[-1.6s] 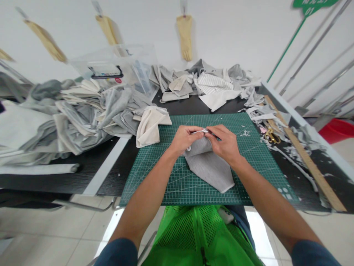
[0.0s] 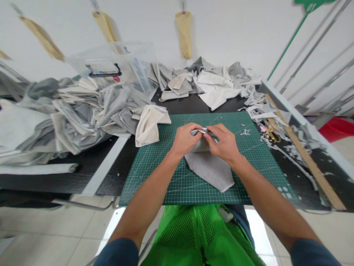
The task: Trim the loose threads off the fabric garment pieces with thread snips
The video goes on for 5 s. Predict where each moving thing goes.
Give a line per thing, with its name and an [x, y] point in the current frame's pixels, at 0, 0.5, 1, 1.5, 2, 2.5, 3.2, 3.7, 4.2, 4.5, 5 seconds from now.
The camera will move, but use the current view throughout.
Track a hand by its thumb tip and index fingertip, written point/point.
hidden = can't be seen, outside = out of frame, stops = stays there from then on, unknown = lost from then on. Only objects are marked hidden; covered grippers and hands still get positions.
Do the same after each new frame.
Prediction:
black thread snips: [211, 134] [211, 134] [213, 134] [217, 134] [217, 131] [215, 128] [214, 136] stops
right hand: [207, 135]/[204, 130] [207, 135]/[205, 132] [207, 135]/[206, 130] [206, 134]/[208, 136] [207, 133]/[208, 135] [215, 130]/[211, 126] [209, 139]/[205, 133] [208, 142]/[204, 137] [207, 141]/[204, 136] [208, 139]/[204, 136] [209, 137]/[203, 136]

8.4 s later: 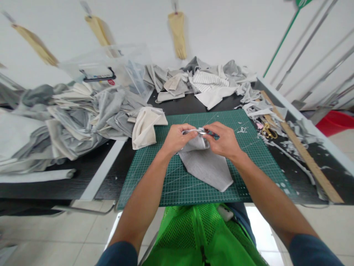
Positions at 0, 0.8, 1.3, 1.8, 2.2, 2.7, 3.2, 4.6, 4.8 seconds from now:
gray tapered fabric piece: [206, 163] [206, 163] [207, 163] [206, 162] [206, 163] [207, 165] [208, 167] [209, 157] [204, 153]
black thread snips: [210, 133] [209, 134] [209, 134] [221, 125] [217, 129] [203, 139] [213, 133] [222, 135] [221, 131]
left hand: [198, 133]/[198, 134] [200, 135]/[200, 135] [200, 135]/[200, 136] [199, 133]/[198, 133] [189, 136]/[191, 140] [186, 141]/[187, 146] [193, 137]/[194, 138] unknown
right hand: [203, 135]/[201, 131] [204, 135]/[200, 133] [203, 136]/[200, 134] [211, 126]/[211, 118] [208, 131]/[205, 131] [196, 149]/[192, 133] [202, 130]/[202, 135] [216, 141]/[220, 140] [213, 136]/[216, 135]

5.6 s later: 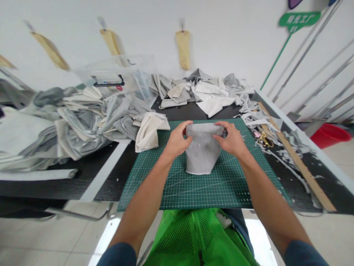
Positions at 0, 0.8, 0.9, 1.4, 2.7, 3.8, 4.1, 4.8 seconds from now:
gray tapered fabric piece: [203, 148] [198, 151] [198, 151] [191, 146] [141, 127] [149, 139] stops
black thread snips: [225, 132] [218, 137] [216, 139] [204, 142] [145, 130] hidden hidden [201, 130]
long light gray fabric piece with white edges: [214, 105] [214, 105] [214, 105] [214, 105] hidden [211, 99] [212, 100] [200, 116]
left hand: [191, 138]/[194, 124] [191, 137]/[185, 132] [190, 141]/[183, 131] [181, 142]/[187, 137] [138, 131]/[140, 124] [191, 124]/[193, 124] [192, 127]/[195, 125] [182, 122]/[185, 128]
right hand: [214, 137]/[214, 125] [212, 138]/[213, 139] [213, 142]/[213, 141] [201, 145]/[199, 140] [140, 129]/[141, 127] [209, 117]/[210, 113] [207, 115]/[210, 113] [195, 134]/[195, 138]

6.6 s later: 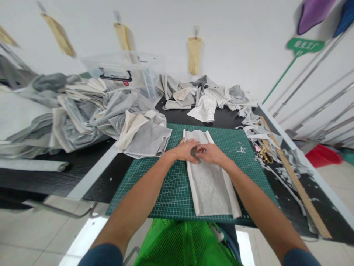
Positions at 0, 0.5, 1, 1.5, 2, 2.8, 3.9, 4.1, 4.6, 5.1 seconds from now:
black thread snips: [199, 151] [222, 141] [212, 146] [217, 146] [218, 143] [219, 145] [227, 141] [221, 143] [220, 144] [212, 145]
long light gray fabric piece with white edges: [209, 177] [208, 179] [208, 185] [214, 189] [211, 193] [212, 197] stops
left hand: [197, 162]/[201, 145] [197, 165]/[203, 146] [196, 148]/[193, 146] [185, 147]/[186, 139] [196, 139]/[193, 143] [205, 142]/[205, 145] [206, 143]/[205, 146] [201, 140]/[201, 142] [188, 142]/[192, 131] [204, 144]/[203, 145]
right hand: [199, 155]/[198, 154] [220, 143]/[218, 142] [210, 146]/[208, 147] [216, 148]/[216, 148] [211, 142]/[210, 140] [209, 142]/[209, 143] [219, 135]/[217, 145] [215, 141]/[215, 142] [215, 146]/[215, 144] [203, 150]/[206, 144]

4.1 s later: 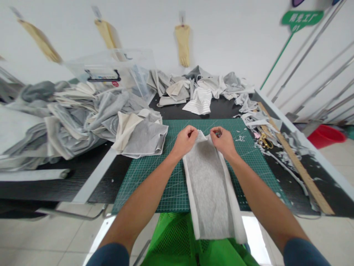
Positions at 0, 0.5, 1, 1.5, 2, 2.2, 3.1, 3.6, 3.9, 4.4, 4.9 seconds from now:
black thread snips: [218, 133] [217, 135] [208, 136] [213, 136] [212, 136] [213, 135] [218, 135] [216, 137] [218, 138] [211, 141] [207, 140]
long light gray fabric piece with white edges: [211, 188] [210, 187] [210, 188] [207, 188] [207, 188] [208, 188] [205, 183] [204, 155] [197, 158] [193, 163] [191, 173]
left hand: [197, 132]/[197, 135] [184, 136]/[187, 125] [200, 137]/[199, 137] [202, 135]/[203, 135] [201, 134]/[197, 142] [202, 136]/[201, 138] [201, 157]/[210, 151] [197, 146]/[192, 144] [196, 143]/[190, 147] [196, 146]/[199, 139] [205, 145]/[199, 146]
right hand: [211, 132]/[211, 133] [212, 137]/[212, 135] [199, 142]/[202, 136] [205, 133]/[205, 139] [204, 134]/[207, 141] [205, 133]/[209, 142] [213, 136]/[212, 134] [213, 140]/[212, 140] [214, 143]/[215, 141] [212, 146]/[206, 145] [203, 145]/[200, 140]

